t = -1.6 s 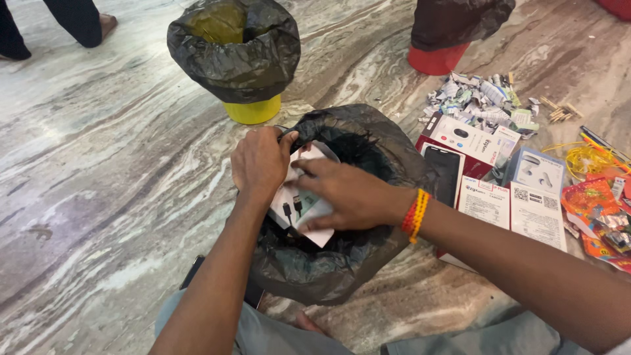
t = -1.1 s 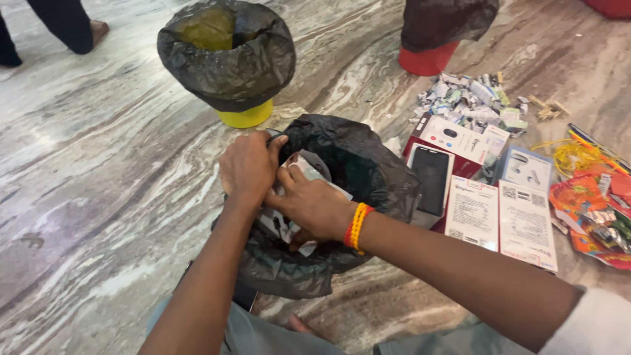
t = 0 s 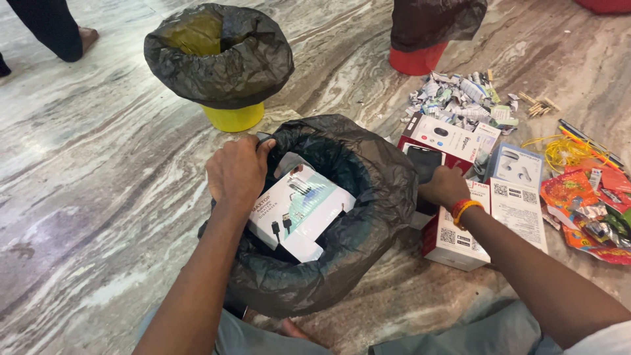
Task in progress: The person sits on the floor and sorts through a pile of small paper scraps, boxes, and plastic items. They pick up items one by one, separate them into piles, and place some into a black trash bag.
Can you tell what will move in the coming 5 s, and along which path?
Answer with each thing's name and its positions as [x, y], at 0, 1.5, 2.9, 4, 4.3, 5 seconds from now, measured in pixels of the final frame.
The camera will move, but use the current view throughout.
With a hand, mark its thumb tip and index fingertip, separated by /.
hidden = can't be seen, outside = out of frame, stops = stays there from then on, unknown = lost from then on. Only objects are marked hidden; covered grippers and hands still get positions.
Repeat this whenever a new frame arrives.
flat black and white phone box: [422, 168] [263, 188] hidden hidden hidden hidden
slim white box: [485, 141] [485, 141] [485, 141] [485, 141] [473, 135] [479, 131]
dark green bin with black liner: [314, 215] [320, 213] [304, 217] [295, 200] [292, 200] [288, 199]
left hand: [271, 142]/[256, 151] [271, 141]/[258, 148] [270, 139]/[254, 148] [260, 147]/[245, 151] [259, 149]/[243, 151] [252, 149]/[237, 151]
right hand: [410, 185]/[442, 178] [286, 187]/[271, 178] [422, 156]/[422, 150] [459, 169]/[465, 147] [458, 166]/[471, 158] [457, 148]/[479, 150]

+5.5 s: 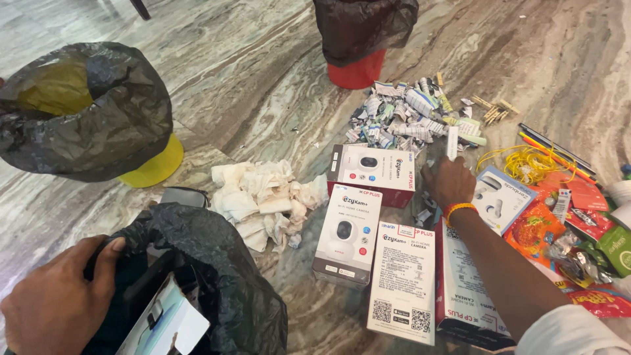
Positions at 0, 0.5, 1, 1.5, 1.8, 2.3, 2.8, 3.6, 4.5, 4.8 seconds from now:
slim white box: [452, 144] [443, 129] [197, 153] outside outside [128, 341] [137, 312] stops
blue earbuds box: [501, 199] [501, 199] [501, 199] [501, 199] [501, 199] [501, 199] [501, 199] [495, 198] [505, 174] [449, 169]
dark green bin with black liner: [182, 296] [180, 312] [175, 352] [202, 344] [203, 353] [199, 353] [188, 352] [181, 322] [172, 333] [169, 346]
left hand: [116, 244]/[98, 249] [116, 248]/[104, 249] [110, 250]/[104, 259] [123, 252]/[119, 251] [121, 254]/[118, 254] [123, 254]/[118, 252] [129, 252]/[113, 249] [132, 248]/[113, 245] [131, 250]/[112, 249] [130, 253]/[117, 252]
right hand: [426, 169]/[442, 169] [454, 150]/[470, 139] [276, 156]/[265, 104] [87, 346]/[26, 351] [104, 340]/[84, 324] [129, 326]/[130, 318] [362, 192]/[361, 180] [485, 224]/[525, 189] [513, 174]/[539, 155] [460, 167]/[484, 138]

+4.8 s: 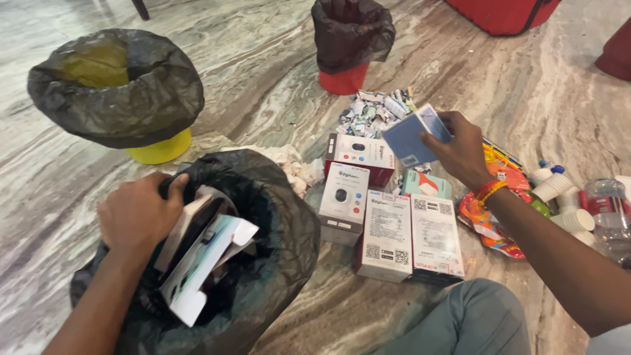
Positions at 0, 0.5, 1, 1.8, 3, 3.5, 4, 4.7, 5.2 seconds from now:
blue earbuds box: [416, 137] [311, 118] [218, 167] [179, 251] [177, 267] [183, 260] stops
dark green bin with black liner: [207, 256] [215, 255] [222, 257] [238, 248] [228, 246] [220, 254] [220, 253] [209, 262] [205, 261]
right hand: [423, 135]/[439, 117] [341, 102]/[354, 76] [255, 138]/[263, 108] [184, 222]/[208, 198] [190, 290]/[170, 255] [196, 256]/[194, 210] [334, 167]/[333, 157] [427, 195]/[434, 176] [433, 204]/[443, 177]

